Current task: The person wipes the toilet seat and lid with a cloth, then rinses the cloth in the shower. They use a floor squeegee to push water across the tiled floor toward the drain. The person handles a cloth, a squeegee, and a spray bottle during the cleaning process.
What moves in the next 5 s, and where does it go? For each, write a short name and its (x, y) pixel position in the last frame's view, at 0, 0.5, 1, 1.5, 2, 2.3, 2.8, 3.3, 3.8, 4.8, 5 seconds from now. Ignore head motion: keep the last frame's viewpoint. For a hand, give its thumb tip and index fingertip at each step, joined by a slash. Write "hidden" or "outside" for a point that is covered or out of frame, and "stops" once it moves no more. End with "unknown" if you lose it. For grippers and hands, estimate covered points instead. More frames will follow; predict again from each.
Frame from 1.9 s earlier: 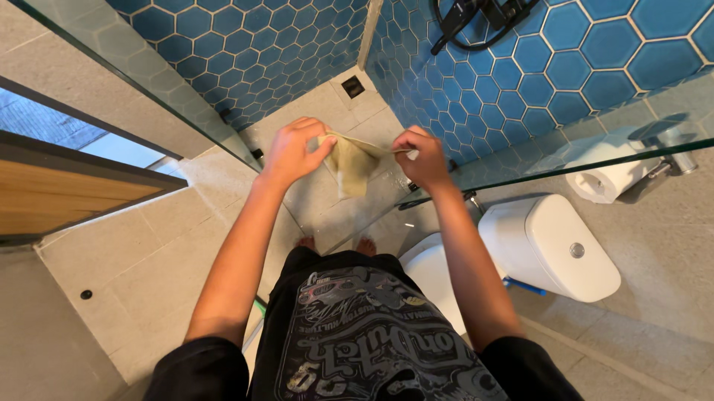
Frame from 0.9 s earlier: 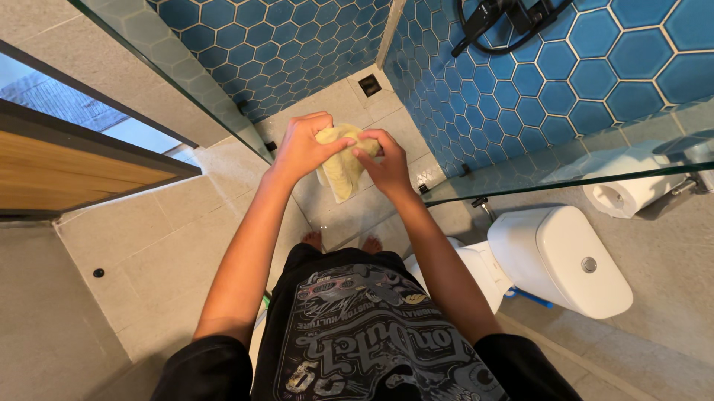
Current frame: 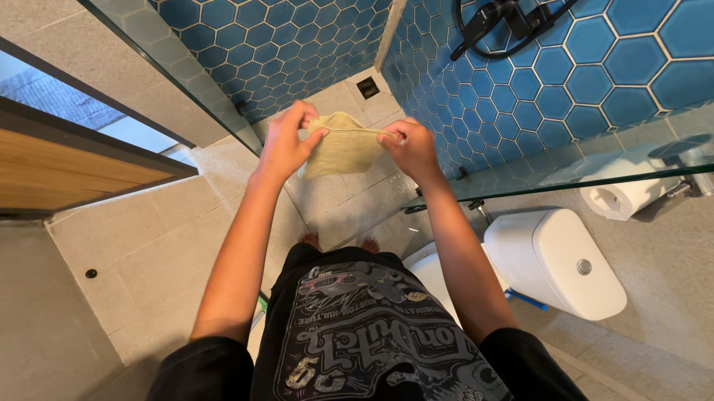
yellow cloth: (344, 146) (359, 113) (369, 104) (384, 129) (348, 176) (369, 181) (383, 157) (376, 164) (369, 162) (371, 175) (372, 164)
left hand: (326, 133)/(312, 118) (363, 118)/(357, 121) (378, 151)/(370, 121) (369, 182)/(376, 183) (346, 155)/(354, 159) (379, 184)/(378, 196) (368, 176)/(379, 145) (372, 160)/(374, 172) (369, 172)/(369, 144) (373, 190)/(369, 177) (360, 164)/(361, 155)
right hand: (379, 138)/(384, 130) (357, 136)/(369, 128) (382, 94)/(382, 67) (423, 66)/(423, 57) (377, 189)/(390, 157) (388, 166)/(386, 146) (385, 171)/(379, 145) (378, 156)/(392, 140) (371, 171)/(378, 144) (386, 171)/(388, 163) (380, 177)/(382, 173)

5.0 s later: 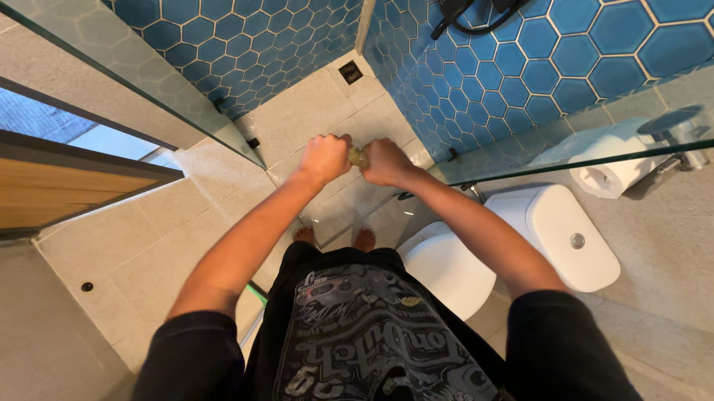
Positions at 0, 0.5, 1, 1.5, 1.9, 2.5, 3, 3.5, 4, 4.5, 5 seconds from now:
yellow cloth: (357, 157) (371, 144) (358, 164) (359, 161) (361, 159) (358, 162) (343, 130) (373, 79) (403, 27) (399, 25) (334, 84)
left hand: (345, 158)/(346, 149) (360, 160)/(366, 132) (360, 147)/(370, 166) (362, 172)/(346, 170) (348, 160)/(344, 152) (355, 155)/(351, 146) (338, 146)/(333, 126) (367, 95)/(363, 87) (401, 42)/(393, 32) (396, 34)/(390, 25) (320, 69)/(318, 66)
right hand: (367, 169)/(368, 166) (373, 157)/(381, 130) (366, 136)/(370, 130) (371, 161)/(375, 154) (366, 177)/(371, 172) (355, 186)/(356, 179) (376, 154)/(385, 143) (411, 84)/(415, 72) (433, 41)/(443, 26) (434, 35)/(436, 30) (336, 63)/(339, 71)

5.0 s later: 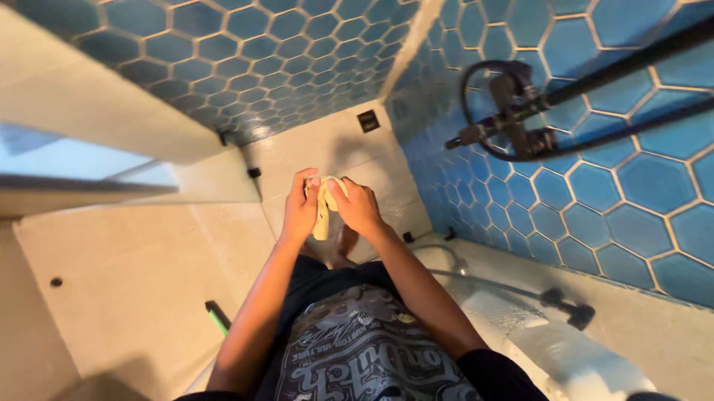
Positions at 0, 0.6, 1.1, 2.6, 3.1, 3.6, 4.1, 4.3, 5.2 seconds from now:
yellow cloth: (326, 200) (270, 283) (413, 170) (466, 96) (468, 99) (386, 147) (147, 340) outside outside
left hand: (315, 183)/(315, 175) (301, 228)/(302, 215) (394, 158)/(394, 147) (423, 124)/(423, 114) (422, 125)/(422, 116) (365, 140)/(368, 139) (210, 264)/(215, 259) (149, 355)/(156, 348) outside
right hand: (332, 184)/(335, 186) (343, 215)/(336, 215) (445, 164)/(430, 160) (508, 112)/(493, 125) (507, 110)/(493, 130) (389, 146)/(377, 152) (245, 216)/(241, 213) (154, 324)/(151, 311) outside

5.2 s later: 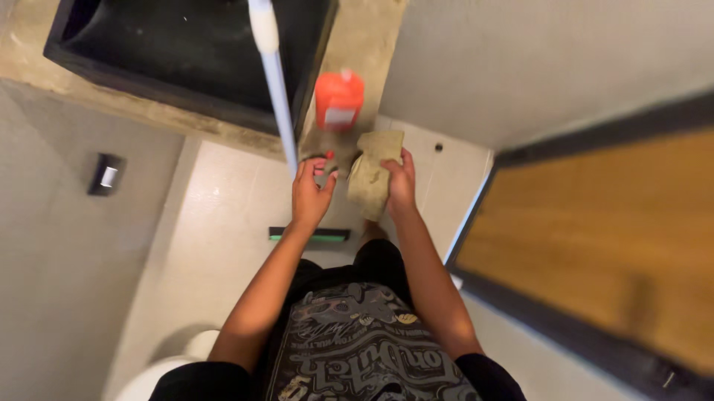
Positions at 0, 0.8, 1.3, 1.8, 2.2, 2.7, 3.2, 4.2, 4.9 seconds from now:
yellow cloth: (374, 170) (371, 102) (380, 102) stops
red cleaner bottle: (338, 101) (338, 101) (349, 92) (345, 100) (342, 94) (349, 97) (355, 92) (361, 93) (351, 87)
small red bottle cap: (329, 155) (328, 128) (335, 88) (338, 94) (345, 78) (349, 77) (354, 65) (358, 67) (352, 65)
left hand: (335, 174)/(324, 161) (332, 124)/(322, 120) (348, 80)/(328, 73) (348, 84)/(327, 76) (362, 95)/(329, 80) (369, 94)/(337, 58) (370, 87)/(348, 48) (376, 88)/(353, 53) (365, 103)/(315, 103)
right hand: (383, 162)/(390, 144) (373, 88)/(368, 54) (353, 97)/(340, 68) (353, 101)/(345, 74) (356, 79)/(338, 58) (359, 74)/(344, 70) (356, 64)/(378, 52) (355, 61)/(365, 54) (359, 58)/(356, 41)

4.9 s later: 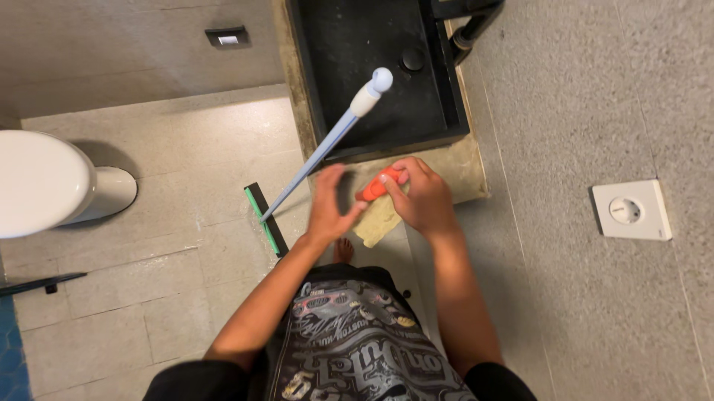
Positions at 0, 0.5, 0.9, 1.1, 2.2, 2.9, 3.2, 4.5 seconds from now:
green floor squeegee with pale blue handle: (326, 147) (309, 187) (232, 185) (183, 153) (39, 73) (63, 120) (27, 21) outside
red cleaner bottle: (380, 185) (395, 182) (395, 182) (395, 182) hidden hidden hidden hidden
left hand: (368, 202)/(342, 162) (312, 190)/(306, 186) (252, 182)/(243, 181) (204, 155)/(194, 155) (86, 85)/(91, 88) (98, 139)/(97, 147) (81, 66)/(77, 63) outside
right hand: (386, 177)/(397, 168) (311, 164)/(321, 148) (206, 191)/(227, 186) (126, 139)/(156, 138) outside outside outside outside

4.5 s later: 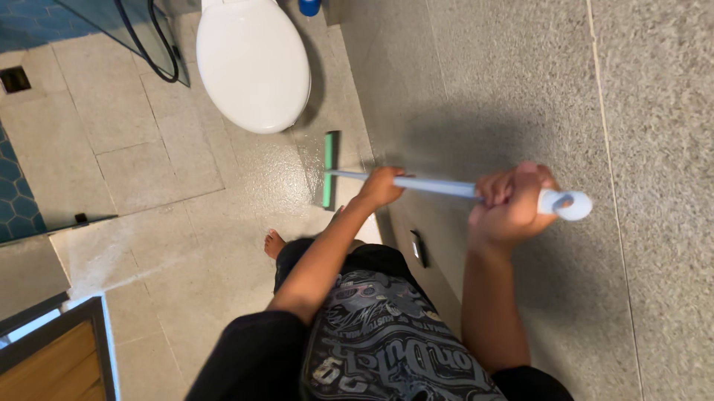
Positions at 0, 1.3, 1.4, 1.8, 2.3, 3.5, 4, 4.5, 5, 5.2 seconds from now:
green floor squeegee with pale blue handle: (441, 187) (282, 183) (289, 167) (245, 124) (197, 75) (153, 31) (5, 115) (92, 238) (41, 175) outside
left hand: (409, 181)/(404, 183) (275, 184)/(273, 180) (283, 168)/(280, 165) (252, 139)/(250, 139) (212, 109)/(207, 92) (187, 72)/(188, 75) (84, 153)/(86, 150) (148, 236)/(146, 244) (111, 185)/(111, 187) (39, 125)/(34, 131)
right hand: (528, 169)/(521, 192) (356, 167)/(355, 177) (351, 142)/(351, 156) (252, 74)/(255, 92) outside/(203, 17) outside outside outside outside outside

